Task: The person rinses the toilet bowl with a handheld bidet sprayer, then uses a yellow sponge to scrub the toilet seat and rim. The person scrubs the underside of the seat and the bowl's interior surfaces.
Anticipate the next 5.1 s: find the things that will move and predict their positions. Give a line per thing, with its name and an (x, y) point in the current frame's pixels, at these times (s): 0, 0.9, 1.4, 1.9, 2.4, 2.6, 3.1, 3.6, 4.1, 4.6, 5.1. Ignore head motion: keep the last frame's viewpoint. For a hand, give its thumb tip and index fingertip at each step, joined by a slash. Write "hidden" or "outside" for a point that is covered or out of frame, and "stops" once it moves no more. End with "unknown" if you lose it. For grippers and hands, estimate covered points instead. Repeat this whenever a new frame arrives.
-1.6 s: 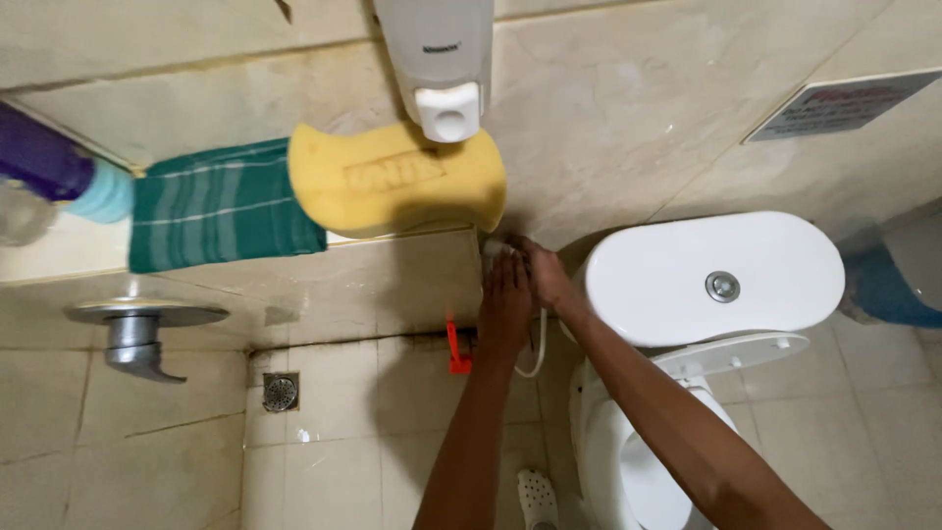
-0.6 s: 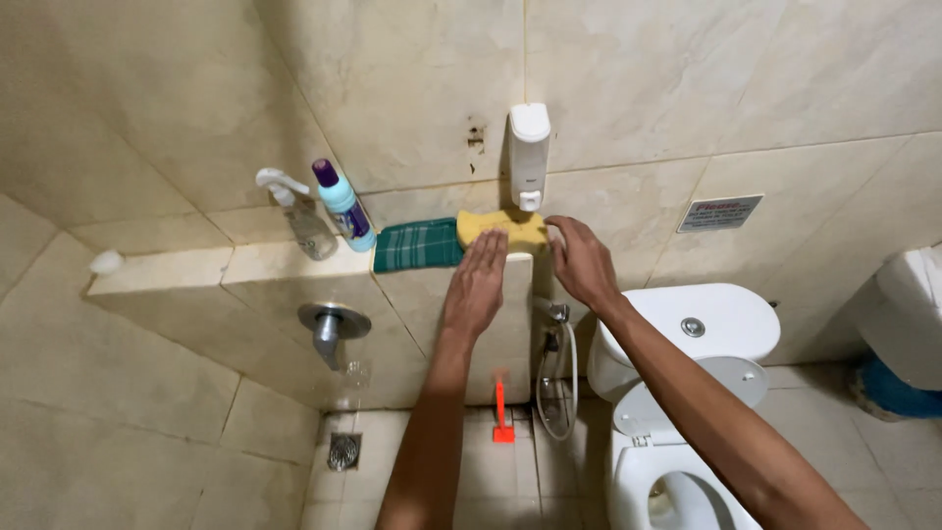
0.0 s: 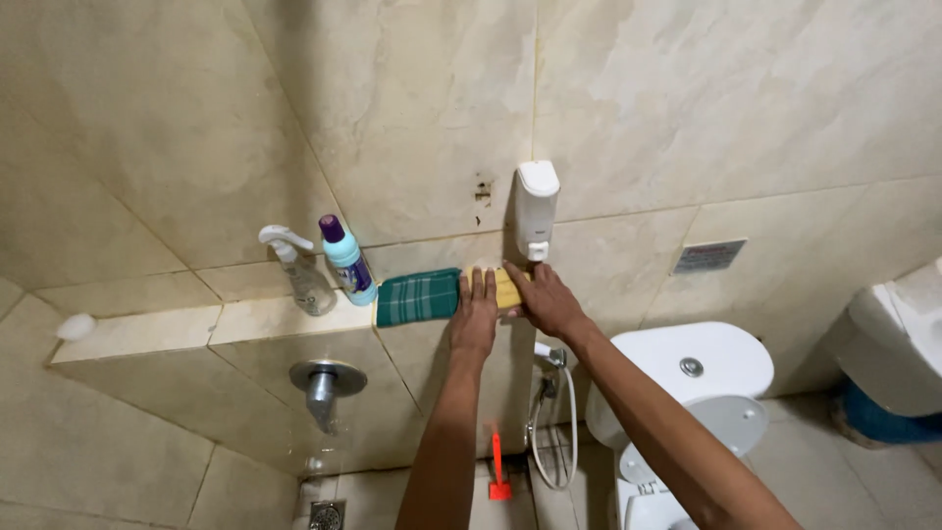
yellow sponge: (496, 287) (555, 389) outside outside outside outside outside outside outside outside outside
left hand: (482, 320)/(488, 271) (535, 391)/(541, 336) outside/(702, 470) outside outside outside outside outside outside outside (612, 513)/(611, 493)
right hand: (509, 314)/(507, 261) (579, 400)/(565, 351) outside/(760, 507) outside outside outside outside outside outside outside (632, 529)/(621, 507)

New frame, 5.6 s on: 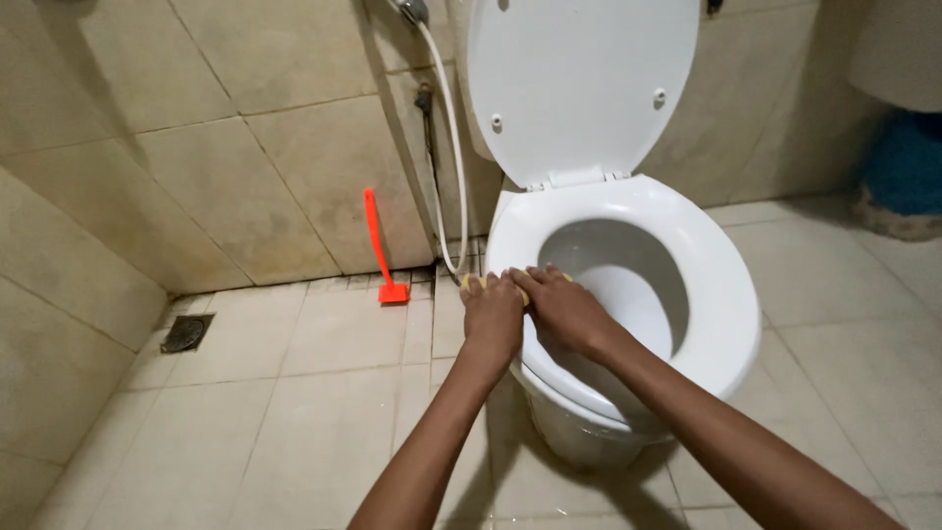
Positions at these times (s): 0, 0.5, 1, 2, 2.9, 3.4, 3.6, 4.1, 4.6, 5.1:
yellow sponge: (514, 286) (519, 248) (518, 278) (512, 262) (516, 253) (533, 325) (540, 313) (516, 256) (550, 355) (515, 250)
left hand: (513, 305)/(505, 272) (508, 261)/(507, 222) (511, 293)/(503, 260) (494, 278)/(494, 243) (503, 265)/(498, 228) (524, 367)/(512, 309) (529, 341)/(518, 291) (505, 273)/(500, 238) (551, 398)/(546, 347) (501, 261)/(498, 226)
right hand: (531, 307)/(512, 270) (521, 276)/(519, 227) (542, 300)/(513, 261) (530, 281)/(503, 243) (516, 280)/(515, 231) (550, 357)/(523, 309) (543, 343)/(531, 289) (532, 283)/(511, 240) (579, 369)/(548, 335) (524, 270)/(511, 228)

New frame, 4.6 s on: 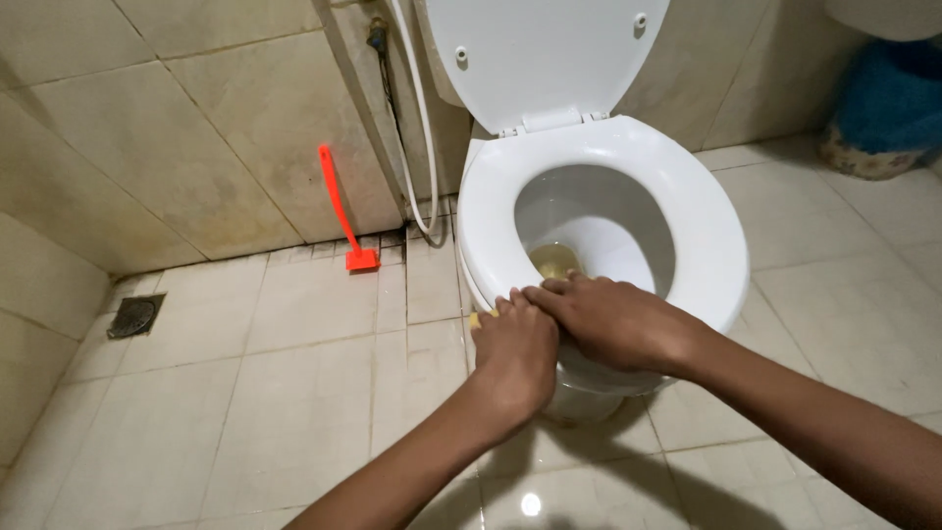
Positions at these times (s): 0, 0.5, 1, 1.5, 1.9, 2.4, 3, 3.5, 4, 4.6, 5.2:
yellow sponge: (530, 311) (486, 203) (527, 319) (481, 233) (489, 255) (518, 302) (476, 196) (517, 329) (481, 202) (518, 152) (681, 139)
left hand: (532, 355)/(524, 303) (471, 215)/(466, 177) (534, 353)/(526, 301) (481, 258)/(470, 213) (491, 278)/(479, 239) (534, 336)/(520, 289) (465, 206)/(458, 170) (529, 360)/(523, 325) (471, 224)/(458, 183) (526, 166)/(508, 129) (662, 160)/(660, 117)
right hand: (561, 323)/(526, 289) (496, 223)/(481, 178) (572, 333)/(520, 292) (508, 246)/(481, 210) (512, 262)/(483, 230) (545, 306)/(505, 269) (486, 209)/(467, 171) (547, 325)/(518, 303) (494, 223)/(473, 184) (532, 166)/(516, 130) (684, 167)/(673, 116)

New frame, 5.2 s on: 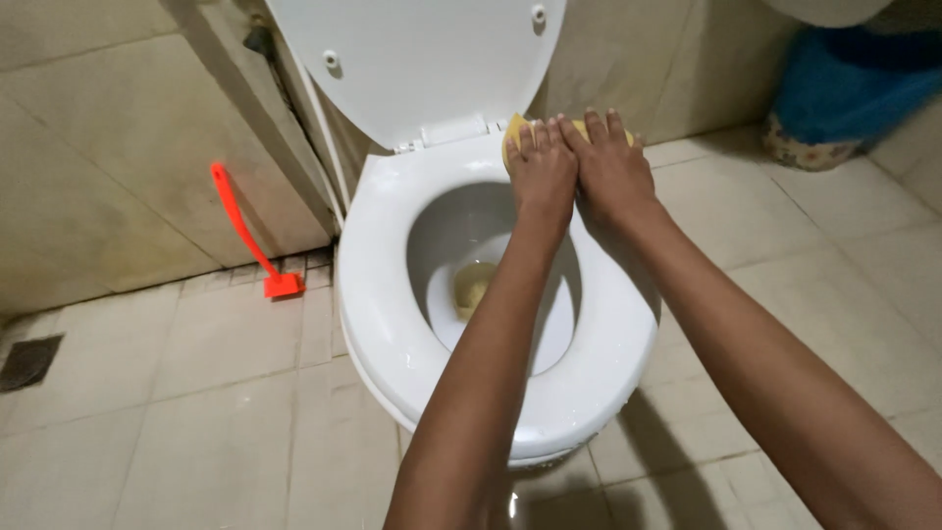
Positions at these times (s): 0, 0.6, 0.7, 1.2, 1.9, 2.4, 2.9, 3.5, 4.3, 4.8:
yellow sponge: (571, 141) (375, 171) (376, 174) (547, 155) (461, 123) (421, 157) (564, 171) (564, 166) (585, 243) (580, 206)
left hand: (558, 163)/(551, 116) (379, 198)/(355, 158) (383, 206)/(357, 165) (562, 171)/(543, 135) (451, 161)/(443, 119) (423, 187)/(410, 148) (578, 198)/(564, 157) (564, 184)/(543, 152) (598, 254)/(587, 211) (579, 237)/(583, 195)
right hand: (574, 173)/(558, 118) (405, 194)/(365, 152) (396, 196)/(361, 159) (567, 152)/(557, 130) (495, 151)/(443, 110) (465, 178)/(410, 143) (603, 191)/(570, 150) (572, 190)/(550, 142) (621, 262)/(600, 205) (606, 232)/(593, 177)

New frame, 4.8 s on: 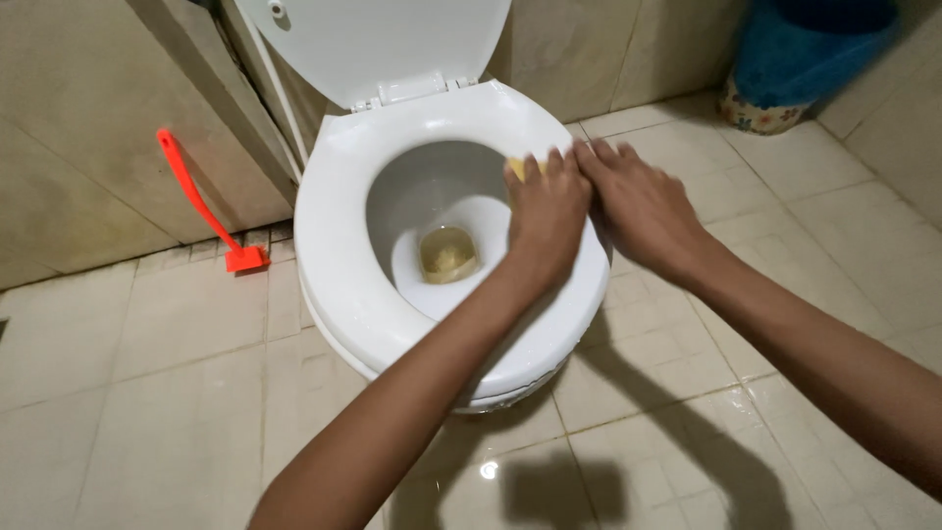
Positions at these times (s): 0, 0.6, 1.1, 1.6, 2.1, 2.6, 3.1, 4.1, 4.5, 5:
yellow sponge: (567, 171) (557, 168) (569, 300) (574, 160) (582, 228) (532, 330) (439, 374) (545, 122) (517, 104) (573, 213)
left hand: (565, 203)/(569, 161) (544, 187)/(548, 140) (559, 328)/(573, 281) (583, 173)/(580, 150) (566, 241)/(582, 207) (499, 346)/(544, 309) (394, 395)/(439, 354) (546, 150)/(551, 121) (508, 120)/(501, 106) (556, 219)/(561, 215)
right hand: (592, 196)/(580, 141) (583, 179)/(562, 131) (608, 351)/(602, 273) (609, 185)/(595, 135) (620, 257)/(613, 200) (556, 382)/(567, 304) (473, 430)/(456, 366) (569, 135)/(551, 96) (510, 95)/(497, 82) (598, 216)/(590, 208)

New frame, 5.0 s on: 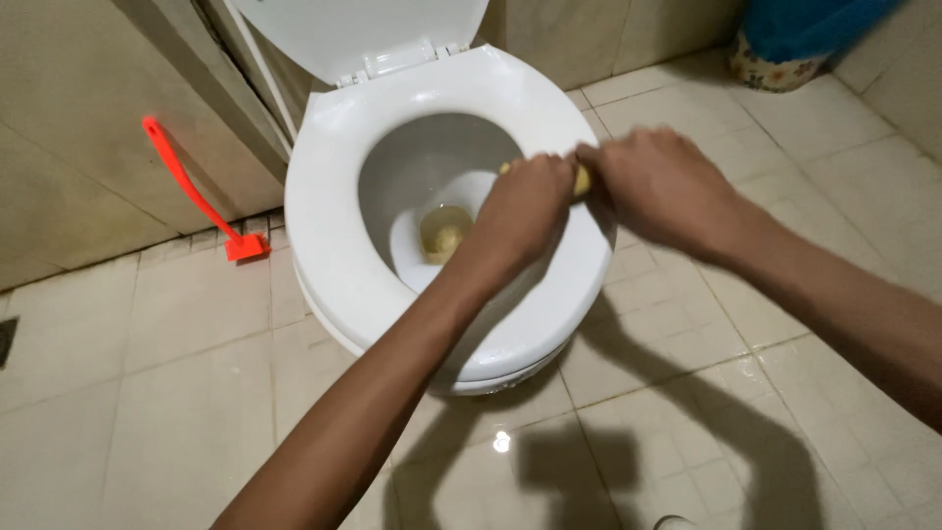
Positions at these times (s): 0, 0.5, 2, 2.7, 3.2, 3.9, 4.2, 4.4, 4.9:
yellow sponge: (573, 177) (552, 301) (362, 306) (340, 105) (487, 73) (365, 104) (326, 187) (357, 270) (470, 362)
left hand: (554, 184)/(560, 180) (526, 289)/(557, 296) (369, 338)/(348, 269) (359, 102)/(340, 65) (510, 71)/(497, 38) (369, 135)/(364, 91) (346, 194)/(348, 185) (379, 284)/(372, 272) (486, 394)/(458, 342)
right hand: (598, 179)/(590, 171) (562, 323)/(582, 308) (435, 294)/(374, 260) (370, 93)/(338, 68) (512, 60)/(495, 42) (416, 121)/(361, 78) (360, 186)/(333, 165) (404, 257)/(374, 244) (525, 363)/(457, 353)

